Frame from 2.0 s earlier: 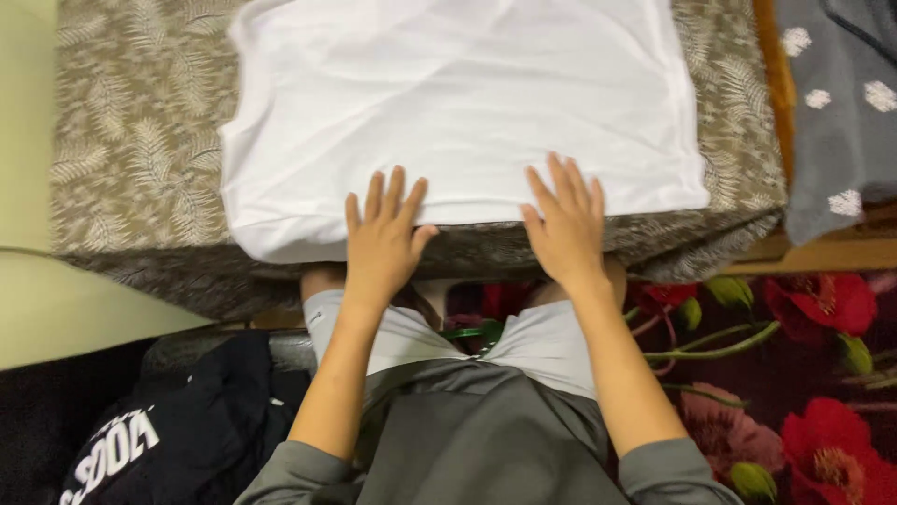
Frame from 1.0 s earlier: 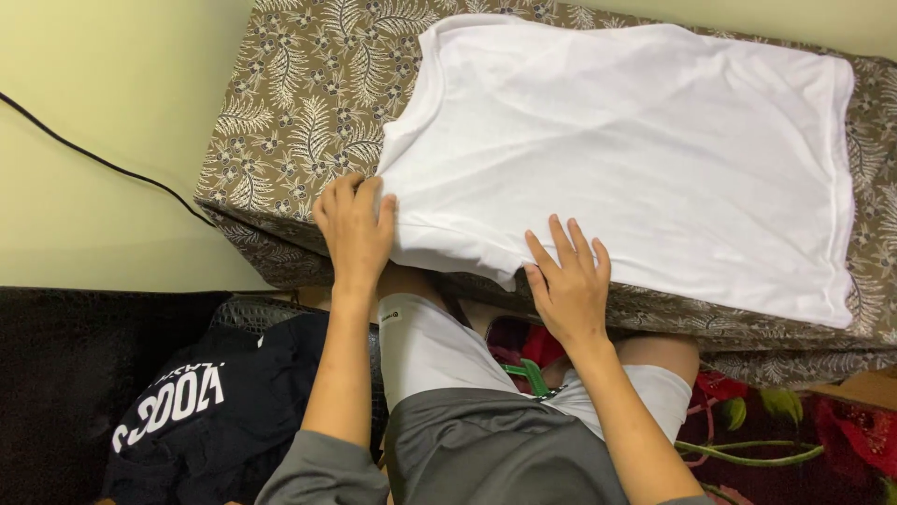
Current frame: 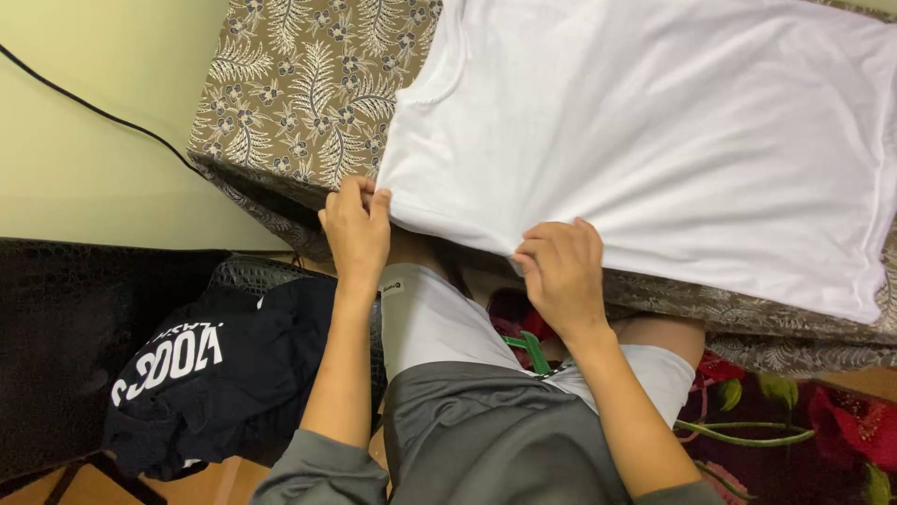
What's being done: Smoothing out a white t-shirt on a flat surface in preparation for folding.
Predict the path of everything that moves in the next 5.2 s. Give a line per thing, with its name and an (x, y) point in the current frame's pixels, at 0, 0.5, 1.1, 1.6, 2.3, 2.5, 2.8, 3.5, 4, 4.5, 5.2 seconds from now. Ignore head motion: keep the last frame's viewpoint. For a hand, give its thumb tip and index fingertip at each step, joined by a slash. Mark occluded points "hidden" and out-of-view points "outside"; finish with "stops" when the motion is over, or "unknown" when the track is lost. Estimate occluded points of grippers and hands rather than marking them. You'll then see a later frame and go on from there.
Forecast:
white t-shirt: (638, 133) (653, 132) (646, 150) (640, 151) (656, 152) (698, 161) (669, 157) (663, 145) (662, 137) (655, 159) (623, 152)
left hand: (386, 192)/(376, 194) (397, 195)/(372, 183) (601, 264)/(608, 259) (680, 298)/(702, 277) (725, 316)/(734, 314) (738, 328)/(746, 317) (615, 263)/(623, 255) (388, 189)/(374, 196) (388, 198)/(371, 201) (550, 238)/(560, 212) (676, 278)/(756, 270)
right hand: (519, 255)/(526, 251) (644, 273)/(662, 249) (723, 292)/(738, 296) (841, 306)/(886, 301) (837, 336)/(865, 322) (846, 341)/(881, 334) (700, 295)/(700, 290) (605, 256)/(612, 252) (620, 263)/(630, 257) (785, 301)/(802, 291) (837, 323)/(860, 316)

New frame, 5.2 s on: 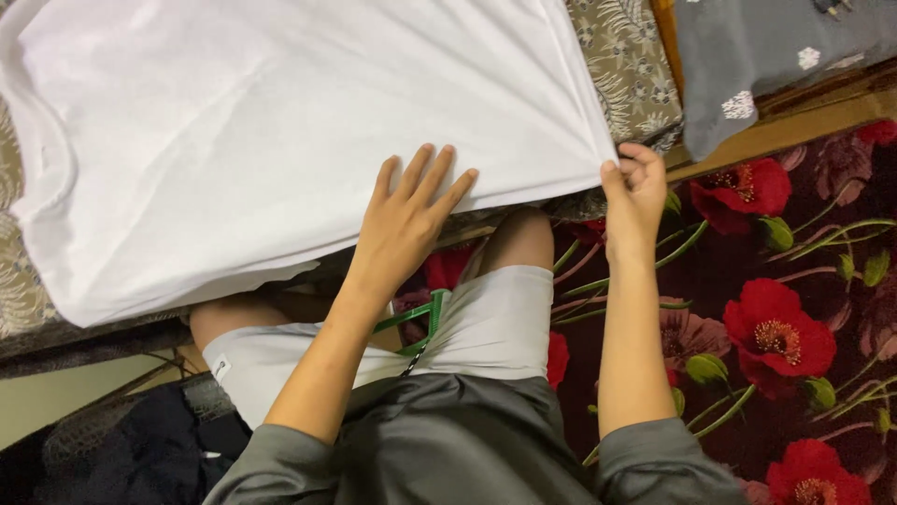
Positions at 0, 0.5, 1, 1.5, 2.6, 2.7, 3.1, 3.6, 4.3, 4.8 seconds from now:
white t-shirt: (301, 112) (311, 96) (300, 82) (306, 84) (321, 109) (315, 109) (283, 102) (316, 110) (324, 105) (308, 97)
left hand: (421, 210)/(472, 166) (385, 230)/(397, 216) (315, 202)/(288, 159) (291, 167)/(264, 117) (125, 26)/(120, 27) (123, 27)/(107, 17) outside (41, 8)/outside (15, 38)/(20, 55) (8, 58)/(17, 61)
right hand: (605, 164)/(622, 147) (549, 190)/(555, 180) (441, 197)/(435, 171) (328, 160)/(315, 102) outside outside outside outside outside outside

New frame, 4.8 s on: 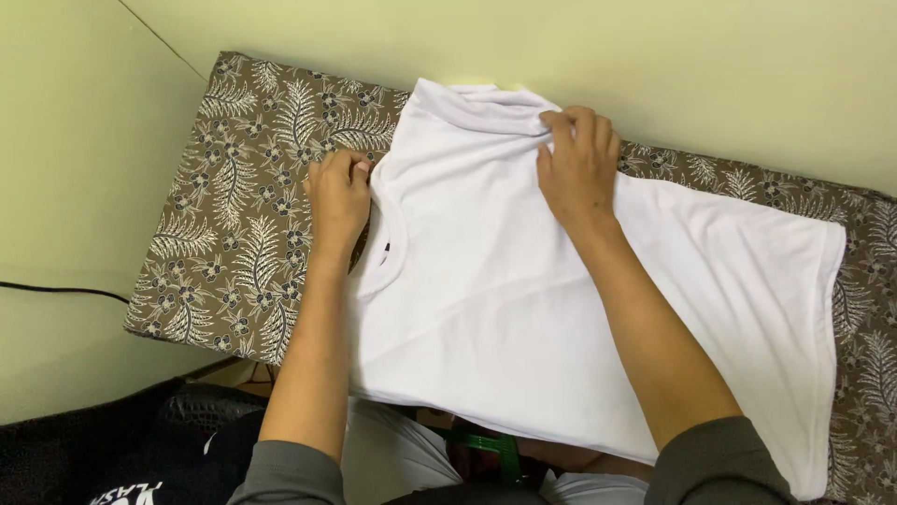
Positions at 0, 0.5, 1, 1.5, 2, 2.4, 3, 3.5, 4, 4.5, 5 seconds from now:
white t-shirt: (575, 302) (551, 300) (545, 297) (583, 305) (596, 318) (596, 312) (600, 320) (588, 297) (581, 286) (566, 284) (585, 273)
left hand: (365, 164)/(367, 165) (371, 175)/(364, 174) (360, 169)/(350, 171) (364, 177)/(359, 158) (350, 326)/(334, 300) (337, 351)/(312, 345) (395, 342)/(377, 326) (519, 318)/(517, 270) (515, 184)/(527, 153) (553, 143)/(557, 145) (547, 146)/(552, 147)
right hand: (542, 147)/(546, 118) (395, 148)/(381, 139) (419, 107)/(410, 104) (481, 282)/(475, 259) (592, 405)/(599, 367) (607, 427)/(624, 405) (625, 432)/(633, 419) (548, 364)/(562, 322) (643, 185)/(632, 167) (610, 188)/(617, 183) (637, 191)/(644, 191)

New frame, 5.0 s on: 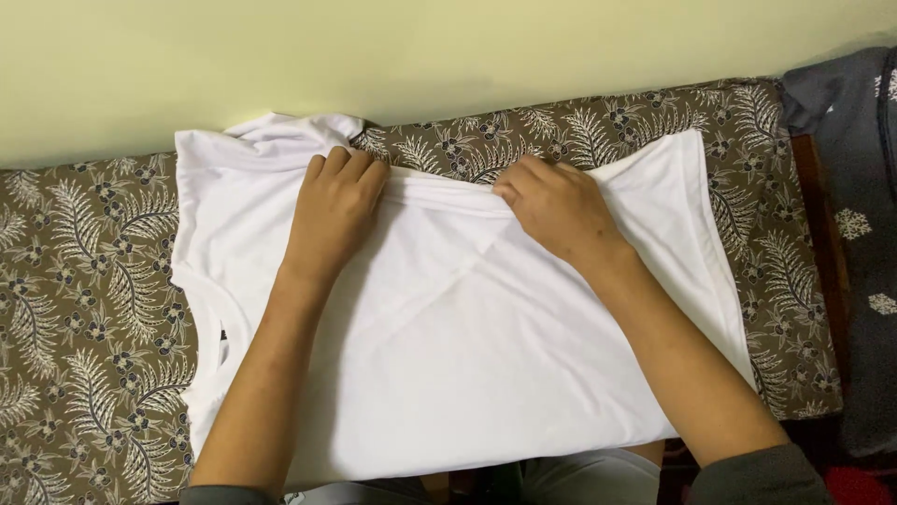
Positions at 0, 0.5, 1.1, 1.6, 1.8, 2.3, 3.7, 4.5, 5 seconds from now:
white t-shirt: (469, 316) (452, 312) (452, 315) (443, 302) (445, 301) (453, 302) (464, 297) stops
left hand: (372, 183)/(376, 183) (357, 139)/(363, 141) (448, 207)/(437, 175) (459, 191)/(419, 142) (461, 194)/(429, 143) (628, 180)/(613, 124) (628, 205)/(621, 153) (636, 189)/(627, 130) (629, 188)/(626, 129)
right hand: (497, 195)/(505, 191) (505, 109)/(519, 100) (615, 107)/(620, 99) (670, 114)/(673, 102) (684, 119)/(710, 86) (689, 94)/(706, 85) (679, 191)/(712, 150) (688, 204)/(696, 180) (638, 139)/(653, 102)

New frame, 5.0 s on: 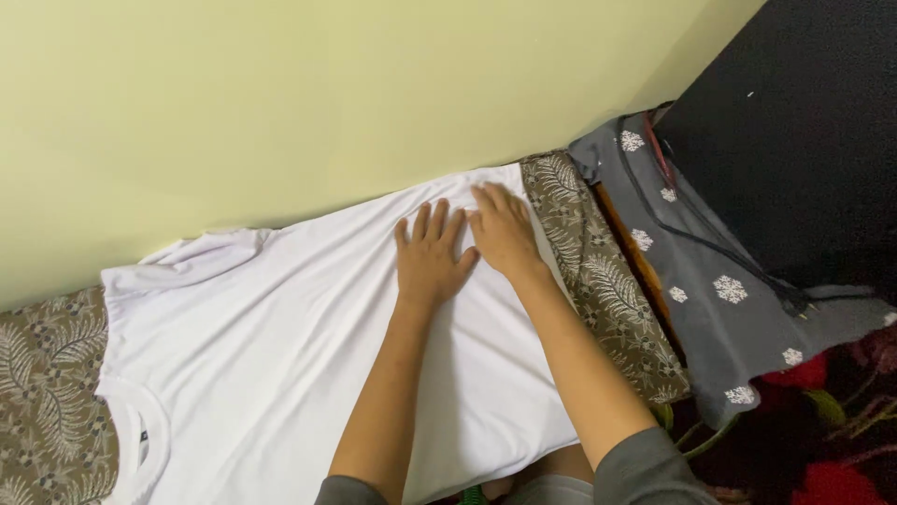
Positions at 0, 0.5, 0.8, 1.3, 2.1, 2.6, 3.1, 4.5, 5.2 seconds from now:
white t-shirt: (364, 362) (352, 382) (378, 391) (370, 382) (363, 383) (360, 386) (353, 404) (352, 414) (345, 413)
left hand: (471, 248)/(456, 208) (320, 288)/(302, 262) (291, 301)/(272, 272) (284, 284)/(241, 258) (456, 385)/(435, 343) (485, 414)/(469, 363) (517, 493)/(523, 440) outside outside/(281, 488)
right hand: (472, 213)/(474, 187) (443, 230)/(448, 200) (332, 304)/(335, 270) (354, 304)/(352, 267) (564, 288)/(580, 257) (565, 364)/(573, 327) (594, 389)/(612, 355) (580, 424)/(586, 391) outside/(332, 472)

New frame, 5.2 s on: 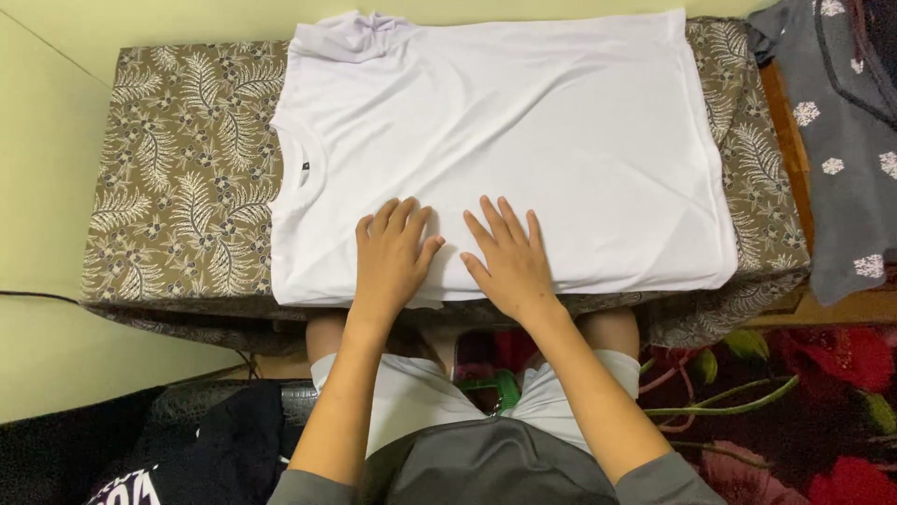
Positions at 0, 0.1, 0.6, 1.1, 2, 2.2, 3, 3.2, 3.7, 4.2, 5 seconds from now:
left hand: (439, 241)/(426, 209) (448, 222)/(437, 189) (464, 162)/(464, 125) (458, 142)/(446, 111) (521, 205)/(512, 165) (521, 206)/(511, 166) (525, 200)/(516, 166) (518, 199)/(514, 169) (524, 218)/(524, 174) (503, 254)/(500, 205) (500, 240)/(495, 207)
right hand: (464, 256)/(469, 213) (465, 245)/(470, 202) (485, 178)/(495, 139) (508, 178)/(520, 139) (683, 190)/(728, 161) (703, 184)/(735, 161) (725, 245)/(755, 215) (726, 247)/(757, 219) (662, 254)/(675, 219) (543, 237)/(553, 200) (506, 242)/(520, 198)

